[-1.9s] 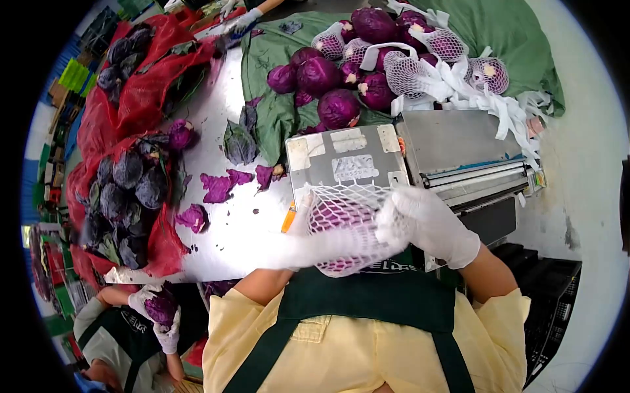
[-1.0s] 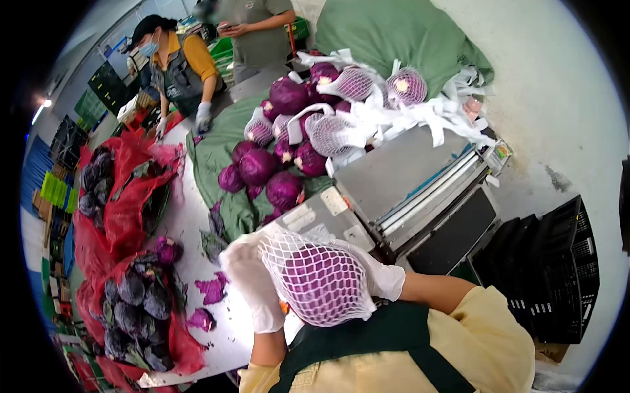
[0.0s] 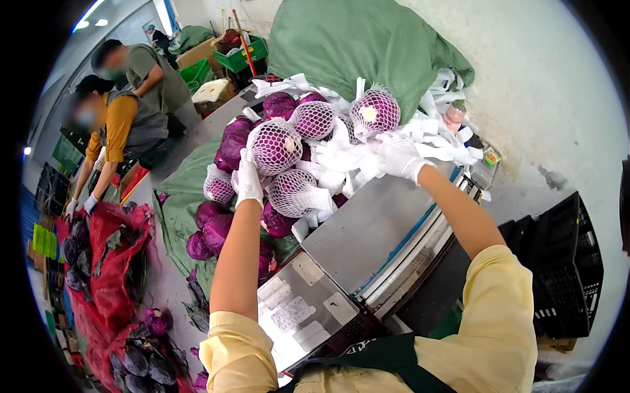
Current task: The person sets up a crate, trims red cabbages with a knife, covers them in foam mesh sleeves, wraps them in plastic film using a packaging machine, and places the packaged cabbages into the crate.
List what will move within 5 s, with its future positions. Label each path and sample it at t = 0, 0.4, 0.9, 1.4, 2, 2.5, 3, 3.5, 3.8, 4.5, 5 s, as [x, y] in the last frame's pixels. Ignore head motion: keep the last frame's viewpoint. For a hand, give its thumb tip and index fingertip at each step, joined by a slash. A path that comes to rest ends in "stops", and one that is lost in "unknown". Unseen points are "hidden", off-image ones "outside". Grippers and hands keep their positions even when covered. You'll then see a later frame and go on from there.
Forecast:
red cabbage: [219, 233] [219, 233] [219, 233] [219, 233] [219, 233] [225, 234] [228, 225] [200, 263] [272, 359] [275, 367] [291, 332]
white foam mesh sleeve: hidden hidden [318, 342] [269, 309] [231, 265] [223, 234] [221, 223] [192, 261] [266, 354] [272, 366] [291, 334]
left hand: [252, 147]/[259, 148] [249, 187]/[251, 181] [262, 324]/[256, 316] [245, 324]/[246, 322] [250, 293]/[253, 283] [214, 249]/[224, 246] [205, 249]/[228, 251] [171, 275]/[187, 258] [250, 337]/[268, 327] [221, 366]/[229, 356] [236, 335]/[259, 314]
right hand: [376, 153]/[376, 144] [381, 151]/[376, 145] [279, 330]/[286, 324] [272, 294]/[271, 293] [233, 241]/[227, 246] [210, 217]/[215, 216] [199, 203]/[214, 195] [186, 242]/[184, 237] [245, 360]/[249, 361] [287, 363]/[274, 352] [296, 302]/[275, 305]

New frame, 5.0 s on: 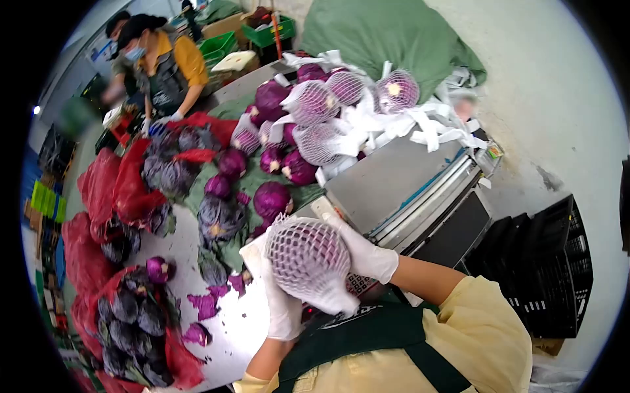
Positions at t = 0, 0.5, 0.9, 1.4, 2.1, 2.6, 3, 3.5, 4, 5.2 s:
red cabbage: [307, 257] [383, 110] [378, 123] stops
white foam mesh sleeve: [307, 259] [383, 110] [378, 123] stops
red cabbage: [273, 199] [273, 199] [273, 199] [273, 199] [273, 199] [273, 199] [273, 199] [263, 206] [289, 318] [316, 303]
white foam mesh sleeve: hidden hidden hidden [382, 186] [331, 298] [340, 280] [300, 238] [267, 200] [297, 302] [321, 304]
left hand: [256, 250]/[280, 234] [354, 111]/[344, 109] [375, 136]/[367, 127] [317, 204]/[305, 188] [269, 260]/[270, 254] [256, 269]/[253, 267] [251, 227]/[249, 224] [231, 198]/[240, 198] [248, 291]/[266, 280] [254, 299]/[266, 291]
right hand: [321, 217]/[297, 225] [398, 97]/[386, 97] [410, 103]/[412, 104] [395, 213]/[394, 212] [339, 250]/[324, 272] [271, 276]/[276, 271] [279, 217]/[278, 214] [259, 172]/[262, 186] [280, 278]/[277, 293] [316, 274]/[299, 284]

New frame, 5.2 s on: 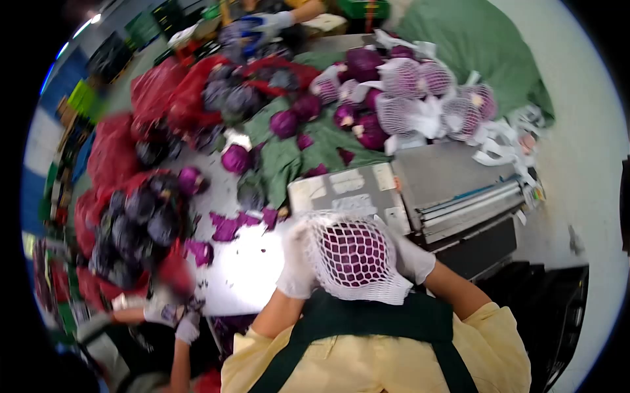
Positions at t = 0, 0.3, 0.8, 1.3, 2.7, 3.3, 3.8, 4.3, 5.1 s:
red cabbage: [352, 253] [415, 197] [443, 79] [424, 85] stops
white foam mesh sleeve: [354, 257] [406, 195] [440, 78] [424, 83] stops
small red cabbage: [285, 123] [285, 123] [285, 123] [285, 123] [276, 126] [343, 211] [345, 243] stops
white foam mesh sleeve: hidden hidden hidden hidden [437, 221] [430, 237] [402, 247] [400, 261] [343, 228]
left hand: [295, 230]/[311, 225] [312, 187]/[319, 166] [340, 158]/[346, 156] [352, 159]/[355, 155] [285, 130]/[264, 113] [356, 225]/[322, 194] [353, 204]/[355, 195] [360, 215]/[361, 204] [297, 218]/[295, 215]
right hand: [367, 222]/[343, 229] [443, 161]/[421, 158] [445, 70]/[457, 68] [481, 114]/[482, 115] [416, 180]/[409, 188] [418, 213]/[408, 210] [379, 232]/[374, 235] [361, 210]/[349, 199] [358, 200]/[358, 208]

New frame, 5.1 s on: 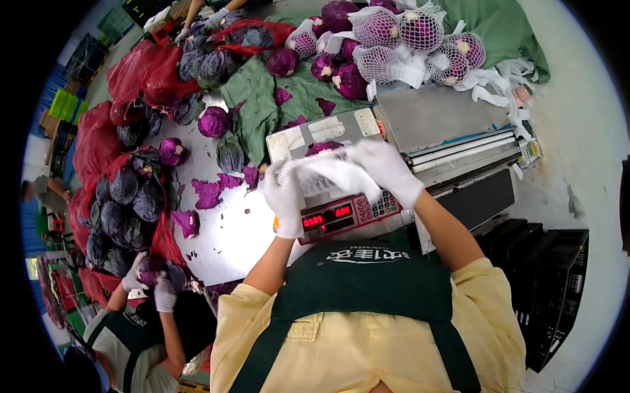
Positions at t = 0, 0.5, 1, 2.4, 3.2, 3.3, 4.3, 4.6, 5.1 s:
small red cabbage: [325, 152] [324, 201] [348, 229] [440, 125] stops
white foam mesh sleeve: [333, 175] [325, 203] [346, 233] [438, 123] stops
small red cabbage: [325, 67] [325, 67] [325, 67] [315, 74] [329, 162] [329, 162] [329, 162] [355, 175] [323, 210]
white foam mesh sleeve: hidden hidden hidden [490, 98] [373, 163] [370, 185] [350, 206] [349, 172] [327, 215]
left hand: [284, 165]/[282, 162] [284, 175]/[320, 174] [322, 175]/[351, 192] [325, 72]/[305, 74] [349, 174]/[321, 133] [342, 164]/[336, 149] [328, 195]/[327, 193] [329, 171]/[337, 178] [291, 180]/[320, 176]
right hand: [346, 142]/[347, 151] [341, 166]/[337, 174] [381, 239]/[361, 243] [484, 105]/[480, 93] [379, 160]/[384, 159] [367, 165]/[369, 171] [379, 206]/[383, 195] [368, 148]/[367, 150] [358, 169]/[346, 179]

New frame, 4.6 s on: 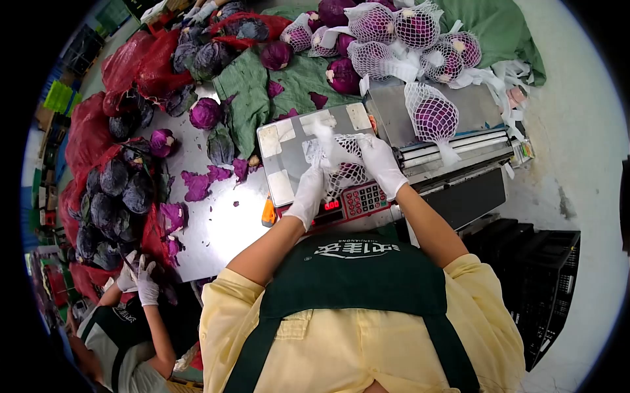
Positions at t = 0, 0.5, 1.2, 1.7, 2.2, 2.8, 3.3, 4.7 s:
small red cabbage: [435, 119] [435, 119] [451, 121] [444, 109] [481, 111] [490, 115] stops
white foam mesh sleeve: [433, 117] [433, 117] [443, 117] [442, 111] [479, 112] [488, 116] stops
small red cabbage: [346, 165] [313, 198] [419, 170] [429, 106] [470, 117] stops
white foam mesh sleeve: [340, 162] [317, 204] [405, 168] [424, 105] [467, 119] stops
clear plastic film: hidden hidden hidden hidden [430, 159] [430, 159] [437, 155] [435, 125]
left hand: [319, 161]/[328, 169] [281, 168]/[310, 164] [385, 150]/[402, 140] [420, 94]/[403, 91] [460, 101]/[455, 94] [437, 141]/[443, 125] [457, 161]/[458, 160] [443, 114]/[471, 107]
right hand: [361, 138]/[359, 140] [349, 159]/[337, 168] [475, 150]/[462, 128] [459, 96]/[445, 98] [486, 95]/[475, 93] [510, 129]/[504, 113] [517, 144]/[518, 144] [504, 112]/[502, 105]

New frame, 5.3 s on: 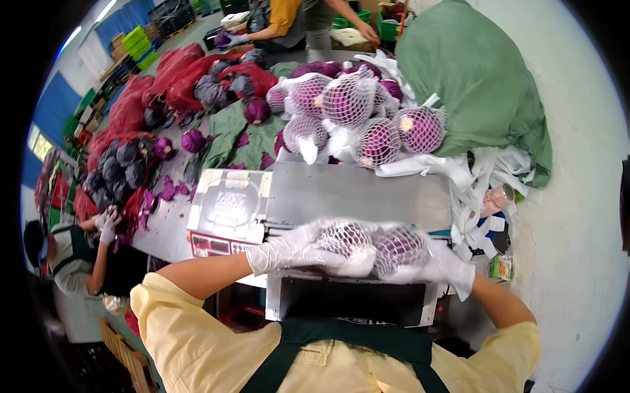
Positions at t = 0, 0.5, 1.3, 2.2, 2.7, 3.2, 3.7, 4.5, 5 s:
red cabbage: [376, 142] [376, 142] [376, 142] [376, 142] [376, 142] [376, 142] [376, 142] [389, 141] [368, 203]
white foam mesh sleeve: [376, 142] [376, 142] [376, 142] [376, 142] [376, 142] [376, 142] [376, 142] [389, 141] [370, 203]
small red cabbage: [398, 252] [378, 313] [372, 332] outside outside hidden hidden hidden hidden
white foam mesh sleeve: [398, 252] [378, 313] [372, 332] outside outside hidden hidden hidden hidden
small red cabbage: [345, 246] [334, 311] [327, 330] [322, 380] outside hidden hidden hidden hidden
white foam mesh sleeve: [346, 248] [335, 310] [327, 330] [319, 375] outside hidden hidden hidden hidden
clear plastic film: [370, 246] [359, 296] [349, 328] [308, 318] outside hidden hidden hidden hidden
left hand: [345, 266]/[346, 244] [319, 304]/[332, 307] [310, 334]/[312, 334] outside/[414, 384] [443, 387]/[445, 381] [406, 349]/[412, 342] [325, 174]/[333, 169] [364, 143]/[356, 117] [351, 169]/[360, 168]
right hand: [404, 273]/[396, 243] [396, 311]/[388, 313] [381, 335]/[378, 340] outside/[375, 367] unknown

